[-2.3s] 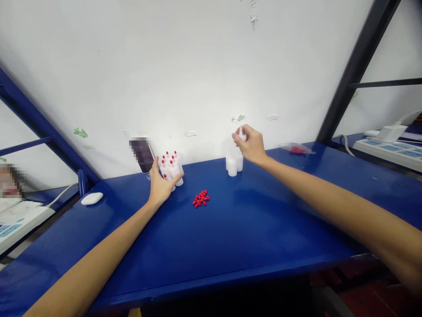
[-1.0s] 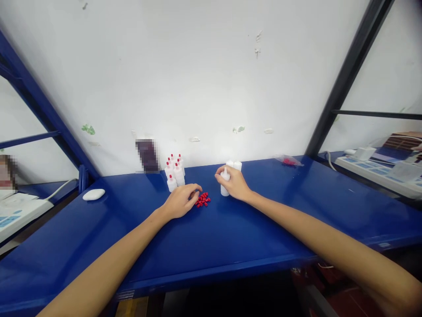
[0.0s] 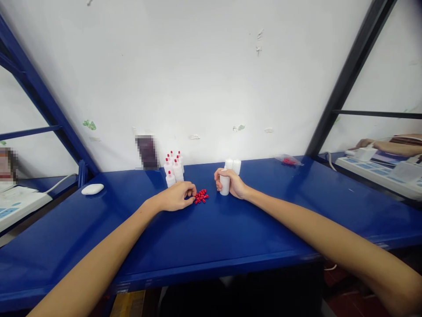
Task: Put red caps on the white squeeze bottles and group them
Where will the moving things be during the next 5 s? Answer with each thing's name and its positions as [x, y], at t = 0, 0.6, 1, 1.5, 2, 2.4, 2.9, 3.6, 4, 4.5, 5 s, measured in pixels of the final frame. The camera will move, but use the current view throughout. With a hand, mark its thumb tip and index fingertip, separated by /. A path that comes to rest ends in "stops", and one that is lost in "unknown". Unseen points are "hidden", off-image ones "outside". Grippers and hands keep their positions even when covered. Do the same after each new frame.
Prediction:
short white squeeze bottle: [225, 184] [221, 187] [214, 186] [215, 187] [216, 186] [213, 186] [219, 182] [217, 186] [218, 187] stops
small red cap: hidden [204, 184] [206, 184] [209, 185] [193, 177] [181, 171] [167, 165] [169, 170] stops
left hand: [195, 199]/[195, 199] [203, 188]/[205, 186] [207, 185]/[206, 182] [211, 189]/[211, 186] [212, 193]/[214, 188] [210, 192]/[213, 188] [167, 166]/[165, 168] [167, 166]/[169, 166] [202, 207]/[193, 207] [203, 203]/[195, 205] [201, 180]/[201, 186]
right hand: [219, 173]/[217, 180] [212, 190]/[213, 191] [205, 189]/[202, 185] [207, 196]/[212, 196] [205, 186]/[214, 197] [205, 185]/[214, 196] [203, 188]/[215, 185] [211, 177]/[214, 186] [211, 174]/[210, 185] [211, 177]/[211, 183] [209, 178]/[213, 192]

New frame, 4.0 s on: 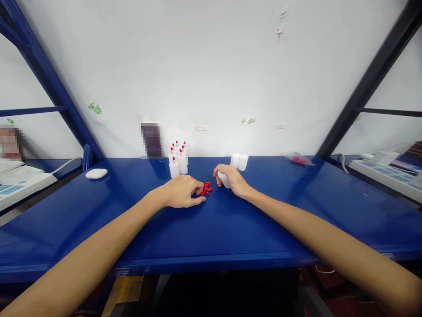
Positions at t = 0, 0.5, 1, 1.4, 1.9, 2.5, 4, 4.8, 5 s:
small red cap: hidden hidden [206, 173] [211, 170] hidden hidden [173, 154] stops
left hand: [205, 199]/[195, 198] [206, 195]/[197, 197] [206, 172]/[205, 178] [213, 170]/[212, 174] [215, 173]/[219, 175] [216, 180]/[218, 178] [175, 157]/[173, 157] [168, 153]/[170, 153] [194, 173]/[196, 174]
right hand: [216, 166]/[215, 177] [216, 169]/[216, 176] [214, 170]/[217, 185] [212, 168]/[215, 184] [213, 166]/[216, 189] [211, 172]/[218, 189] [210, 174]/[215, 187] stops

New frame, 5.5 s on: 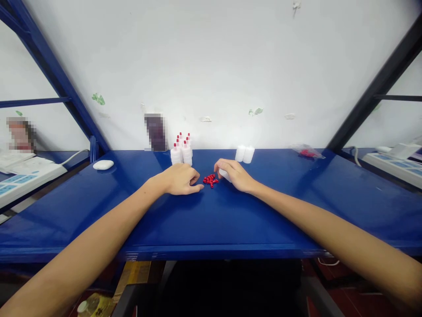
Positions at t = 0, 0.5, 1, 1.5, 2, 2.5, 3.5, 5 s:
short white squeeze bottle: [224, 173] [225, 173] [225, 176] [222, 174] [192, 174] [190, 169] hidden [184, 166]
small red cap: [204, 175] [212, 161] [218, 166] [204, 167] [192, 168] hidden hidden [183, 161]
left hand: [201, 187]/[189, 186] [213, 157]/[212, 165] [220, 164]/[222, 171] [224, 174]/[224, 173] [194, 171]/[190, 170] [191, 170]/[183, 172] [206, 184]/[210, 178] [216, 179]/[220, 179]
right hand: [218, 162]/[216, 174] [220, 157]/[219, 176] [219, 158]/[219, 181] [215, 166]/[222, 181] [215, 167]/[215, 174] [214, 171]/[217, 180] [220, 163]/[219, 173] [215, 181]/[217, 180]

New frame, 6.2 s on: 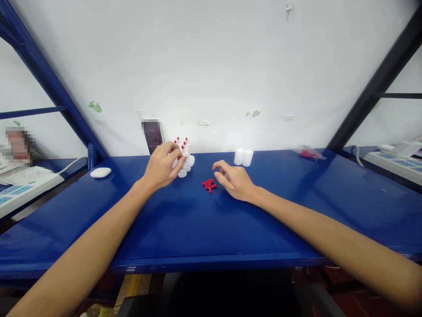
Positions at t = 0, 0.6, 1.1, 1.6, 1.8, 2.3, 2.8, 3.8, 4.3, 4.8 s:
white squeeze bottle with red cap: [174, 162] [174, 162] [174, 162] [174, 162] [174, 162] [174, 162] [174, 162] [159, 169] [166, 167] [171, 167]
small red cap: [171, 151] [171, 151] [171, 151] [171, 151] [171, 151] [171, 151] [171, 151] [161, 169] [163, 156] [168, 154]
small red cap: [184, 155] [182, 162] hidden hidden hidden [182, 165] stops
left hand: [185, 159]/[183, 161] [180, 162]/[180, 160] [181, 162]/[180, 159] [181, 161]/[183, 159] [183, 157]/[184, 157] [172, 149]/[173, 154] [151, 159]/[155, 157] [165, 172]/[169, 168] [169, 161]/[174, 163] [173, 161]/[170, 167]
right hand: [215, 174]/[213, 173] [218, 178]/[219, 181] [217, 179]/[217, 184] [216, 181]/[217, 186] [216, 180]/[216, 184] [216, 181]/[215, 184] [216, 183]/[214, 186] stops

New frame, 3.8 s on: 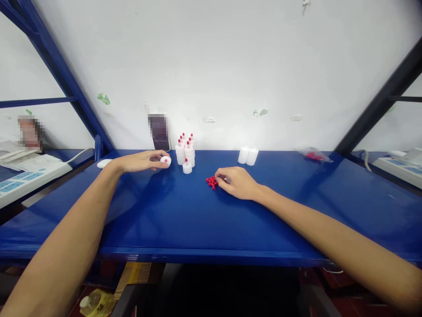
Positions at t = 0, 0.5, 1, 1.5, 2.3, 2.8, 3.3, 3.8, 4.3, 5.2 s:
white squeeze bottle with red cap: [165, 161] [172, 161] [176, 161] stops
small red cap: [166, 162] [168, 149] [174, 148] stops
left hand: [170, 166]/[173, 162] [174, 155]/[178, 158] [178, 156]/[174, 162] [172, 147]/[166, 156] [212, 178]/[218, 175] [216, 177]/[218, 175] [218, 182]/[225, 179] [220, 183]/[227, 182] [220, 187]/[224, 187] [181, 151]/[182, 149]
right hand: [218, 179]/[216, 182] [219, 180]/[216, 183] [219, 180]/[216, 183] [218, 192]/[212, 189] [214, 177]/[214, 181] [216, 174]/[216, 177] [216, 181]/[212, 171] [216, 181]/[212, 172] [223, 185]/[211, 176] [213, 183]/[220, 180]

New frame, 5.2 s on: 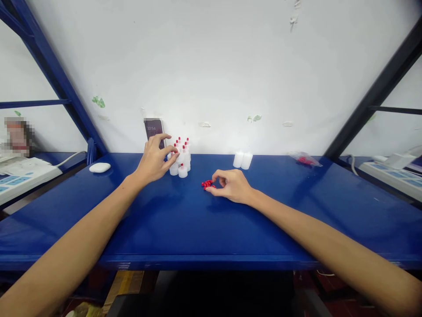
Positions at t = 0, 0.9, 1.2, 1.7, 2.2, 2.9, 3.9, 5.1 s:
white squeeze bottle: [247, 161] [247, 161] [247, 161] [247, 159] [256, 161] [223, 177] [221, 186] [228, 178]
small red cap: [177, 153] [181, 159] stops
small red cap: hidden hidden hidden hidden hidden hidden [214, 173] [180, 150]
left hand: [177, 155]/[178, 153] [198, 172]/[203, 171] [210, 186]/[214, 186] [210, 186]/[214, 188] [212, 188]/[216, 184] [216, 180]/[222, 178] [219, 177]/[218, 176] [181, 153]/[180, 151]
right hand: [208, 187]/[216, 185] [244, 142]/[243, 139] [256, 134]/[251, 131] [250, 146]/[247, 139] [262, 151]/[256, 155] [220, 165]/[220, 168] [213, 170]/[213, 191] [224, 161]/[225, 182]

